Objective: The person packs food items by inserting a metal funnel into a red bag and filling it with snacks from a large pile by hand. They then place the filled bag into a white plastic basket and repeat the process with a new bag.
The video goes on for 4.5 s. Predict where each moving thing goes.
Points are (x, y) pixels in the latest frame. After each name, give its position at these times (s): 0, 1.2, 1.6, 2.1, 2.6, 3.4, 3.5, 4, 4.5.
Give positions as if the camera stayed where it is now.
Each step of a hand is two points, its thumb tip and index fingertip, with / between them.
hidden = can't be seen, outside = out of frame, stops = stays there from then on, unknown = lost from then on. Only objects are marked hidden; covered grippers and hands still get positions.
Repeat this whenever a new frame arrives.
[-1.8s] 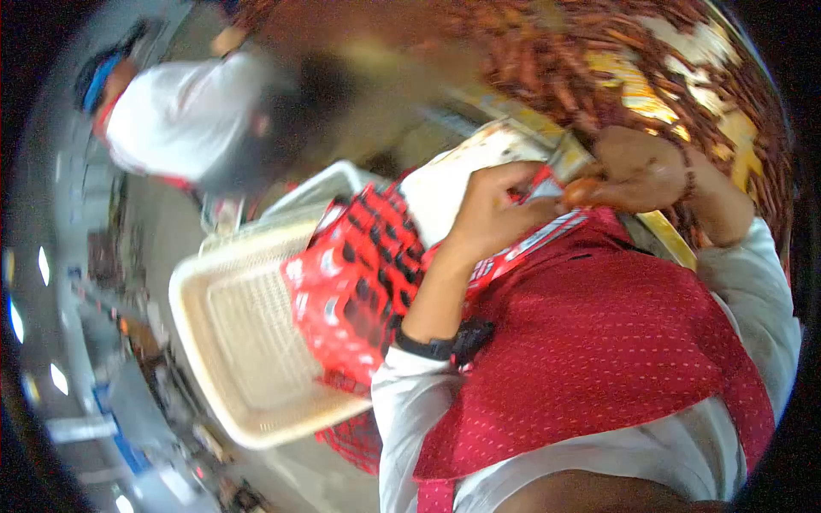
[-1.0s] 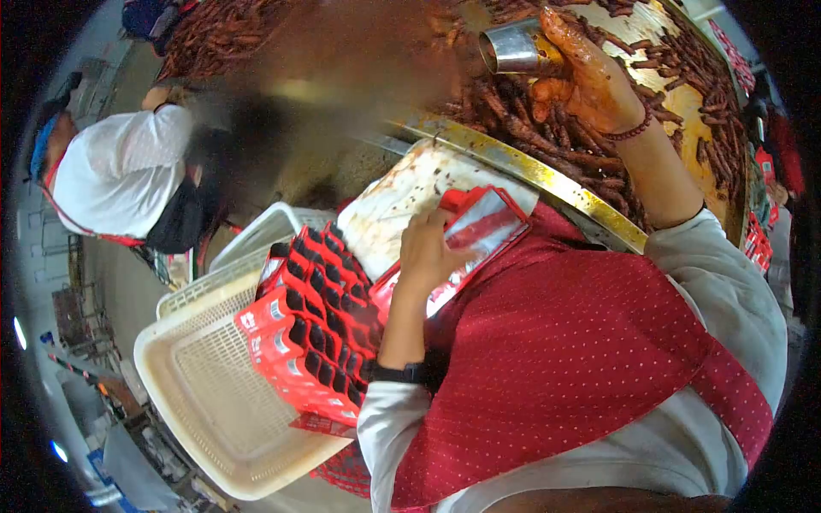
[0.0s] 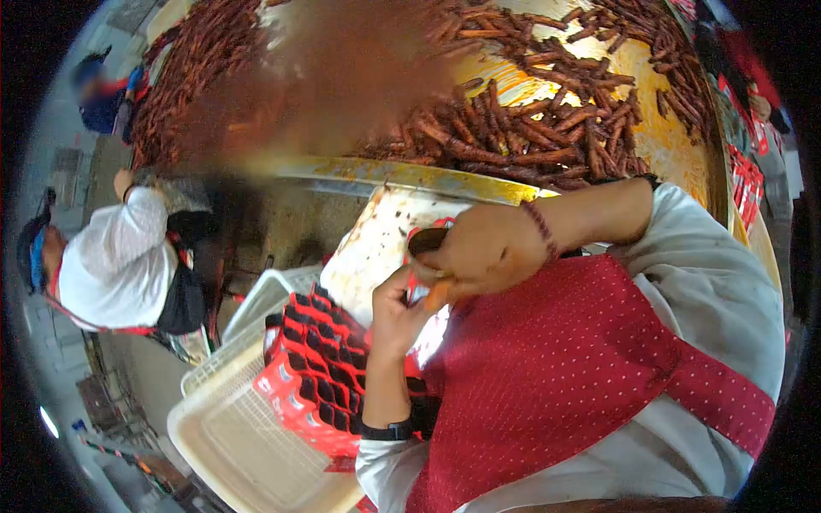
metal funnel: (430, 251) (388, 251) (359, 203) (387, 124) (414, 166) (411, 259) (395, 266) (404, 223) (395, 231)
red snack bag: (427, 327) (364, 321) (305, 473) (336, 460) stops
red snack bag: hidden hidden (394, 348) (421, 296) (415, 311) (419, 336) (410, 335) (409, 311) (399, 320)
left hand: (444, 294)/(434, 279) (396, 306)/(370, 285) (329, 466)/(317, 460) (428, 286)/(404, 262) (428, 301)/(420, 290) (426, 300)/(420, 279) (410, 307)/(405, 279) (412, 268)/(407, 249) (404, 286)/(400, 257)
right hand: (445, 307)/(455, 274) (401, 289)/(415, 256) (365, 191)/(367, 197) (414, 88)/(392, 109) (420, 145)/(407, 161) (445, 289)/(444, 274) (465, 173)/(457, 174) (497, 127)/(494, 123) (406, 227)/(405, 213)

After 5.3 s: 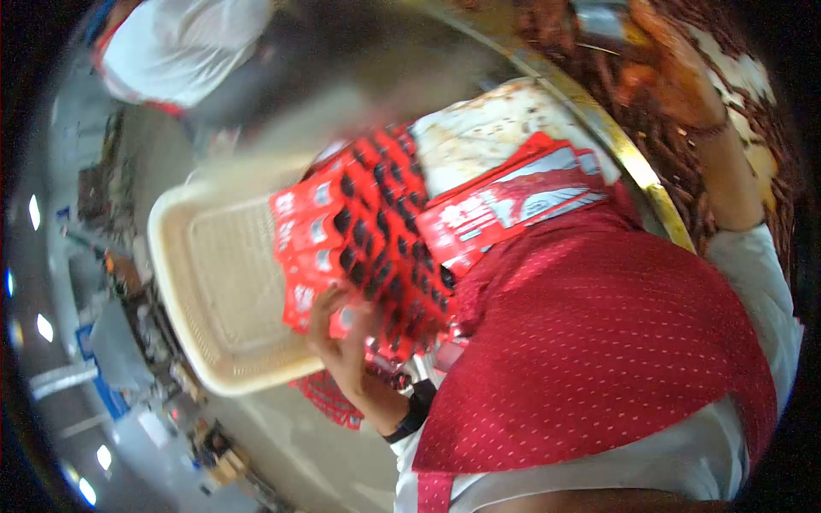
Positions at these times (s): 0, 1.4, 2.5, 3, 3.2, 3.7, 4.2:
metal funnel: (605, 22) (580, 131) (571, 135) (612, 46) (604, 34) (639, 56) (643, 72)
red snack bag: (507, 208) (526, 213) (499, 189) (332, 296) stops
left hand: (356, 306)/(347, 296) (552, 185)/(557, 156) (545, 200)/(531, 175) (360, 293)/(344, 275) (534, 210)/(519, 155) (525, 177)/(527, 173) (557, 207)/(557, 196)
right hand: (649, 14)/(609, 7) (636, 162)/(603, 159) (577, 174)/(570, 148) (649, 32)/(607, 19) (651, 30)/(614, 28) (669, 49)/(639, 50) (672, 63)/(639, 65)

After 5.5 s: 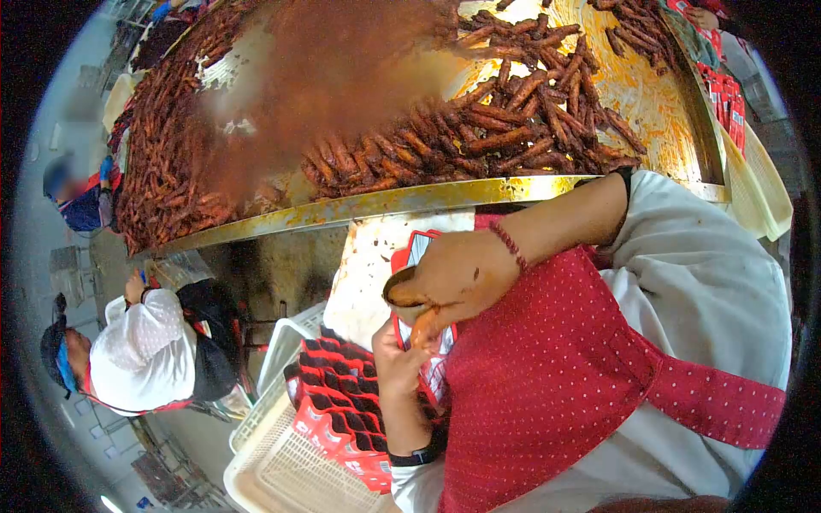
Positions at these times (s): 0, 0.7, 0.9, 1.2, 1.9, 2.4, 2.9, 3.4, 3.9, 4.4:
metal funnel: (407, 294) (398, 249) (405, 252) (372, 296) (295, 238) (343, 164) (364, 232) (390, 302) (383, 271) (350, 282)
red snack bag: (426, 362) (408, 332) (407, 329) (375, 353) hidden hidden hidden hidden hidden hidden
red snack bag: hidden hidden hidden hidden (401, 343) (409, 318) (391, 335) (412, 363) (398, 348) (368, 369)
reddish-brown snack stick: hidden (444, 147) (396, 228) hidden hidden hidden hidden hidden hidden hidden
left hand: (434, 331)/(420, 305) (414, 292)/(408, 276) (419, 303)/(413, 286) (391, 334)/(373, 318) (382, 402)/(360, 399) (406, 295)/(395, 296) (395, 318)/(392, 312) (416, 331)/(403, 310) (399, 309)/(388, 287) (379, 324)/(365, 304)
right hand: (431, 344)/(443, 310) (485, 158)/(449, 156) (438, 265)/(380, 252) (408, 344)/(405, 290) (287, 209)/(298, 229) (342, 132)/(338, 145) (370, 198)/(368, 222) (402, 348)/(421, 318) (466, 120)/(478, 108) (346, 293)/(324, 266)

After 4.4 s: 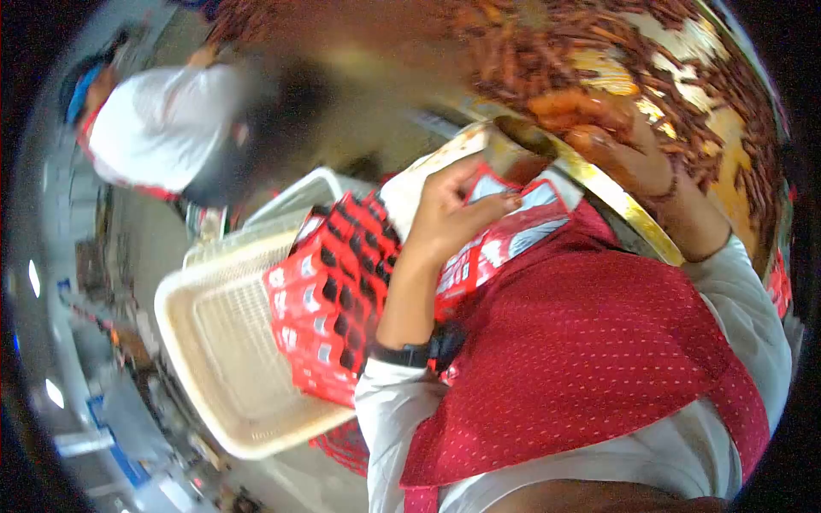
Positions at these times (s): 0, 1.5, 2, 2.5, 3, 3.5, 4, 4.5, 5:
metal funnel: (517, 149) (549, 106) (541, 184) (526, 159) (523, 136) (549, 94) (552, 92) (553, 131) (547, 183)
red snack bag: (523, 231) (482, 245) (477, 269) (474, 250) (486, 221) (299, 273) hidden hidden hidden
red snack bag: hidden hidden hidden (515, 234) (515, 234) (515, 234) (496, 230) (478, 247) (470, 266)
left hand: (512, 205)/(512, 178) (495, 225)/(493, 230) (519, 237)/(525, 213) (514, 206)/(516, 189) (523, 194)/(517, 172) (312, 295)/(307, 261) (503, 226)/(489, 208) (493, 227)/(496, 230) (530, 235)/(531, 203)
right hand: (575, 139)/(535, 112) (574, 85)/(551, 107) (554, 221)/(557, 207) (616, 144)/(619, 147) (596, 105)/(554, 92) (584, 85)/(549, 83) (587, 93)/(552, 78) (579, 113)/(547, 132) (559, 216)/(555, 200)

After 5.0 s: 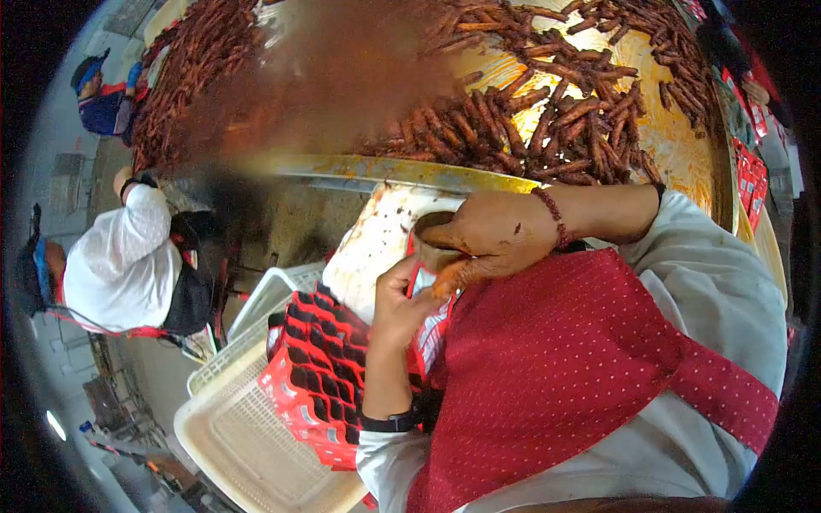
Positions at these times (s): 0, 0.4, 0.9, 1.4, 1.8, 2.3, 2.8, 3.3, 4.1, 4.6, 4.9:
metal funnel: (437, 239) (417, 232) (413, 214) (382, 255) (405, 123) (434, 90) (408, 193) (397, 241) (353, 220) (411, 132) (325, 159)
red snack bag: (427, 314) (420, 312) (430, 277) (387, 274) (279, 365) hidden hidden hidden hidden hidden hidden
red snack bag: hidden (456, 274) (456, 274) (456, 274) (456, 274) (436, 277) (398, 294) (413, 316) (371, 310) (315, 462) (343, 469)
left hand: (447, 288)/(437, 257) (424, 279)/(417, 256) (416, 266)/(412, 245) (349, 350)/(328, 324) (289, 354)/(270, 346) (418, 270)/(409, 260) (391, 293)/(383, 284) (413, 291)/(411, 264) (371, 269)/(369, 255) (323, 464)/(302, 436) (353, 462)/(343, 461)
right hand: (448, 278)/(446, 257) (524, 118)/(522, 105) (416, 194)/(403, 178) (406, 292)/(392, 246) (431, 120)/(411, 117) (452, 73)/(439, 89) (417, 155)/(405, 181) (422, 276)/(412, 269) (343, 196)/(327, 177) (426, 122)/(402, 113) (341, 120)/(313, 152)

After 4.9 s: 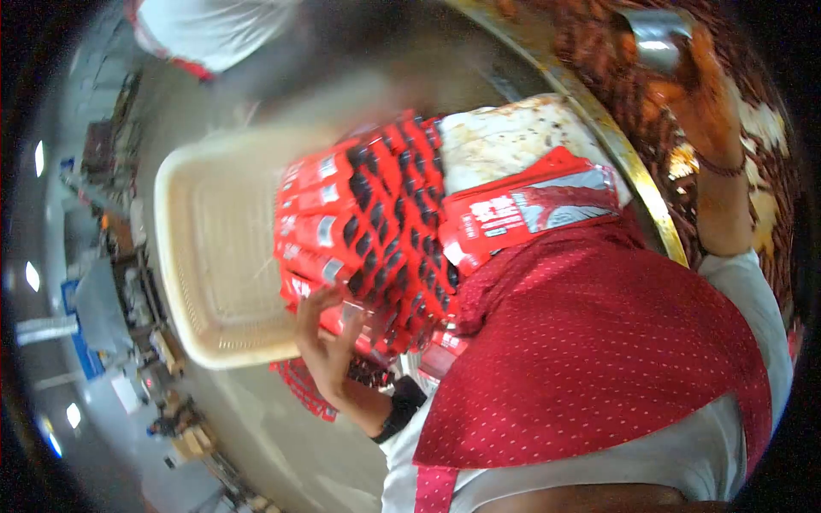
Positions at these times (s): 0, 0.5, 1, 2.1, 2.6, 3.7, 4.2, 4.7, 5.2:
metal funnel: (654, 40) (717, 66) (645, 104) (598, 89) (610, 117) (648, 96) (644, 113) (551, 99) (583, 79)
red snack bag: (532, 209) (541, 199) (525, 190) (539, 169) (535, 162) (343, 284) (343, 284) (343, 284) hidden
red snack bag: hidden hidden (553, 212) (553, 212) (553, 212) (533, 208) (527, 188) (491, 201) (527, 177)
left hand: (348, 313)/(338, 304) (558, 183)/(547, 170) (557, 167)/(548, 161) (578, 133)/(581, 115) (557, 193)/(554, 151) (564, 213)/(563, 195) (578, 171)/(578, 131) (549, 146)/(552, 122) (573, 130)/(570, 113)

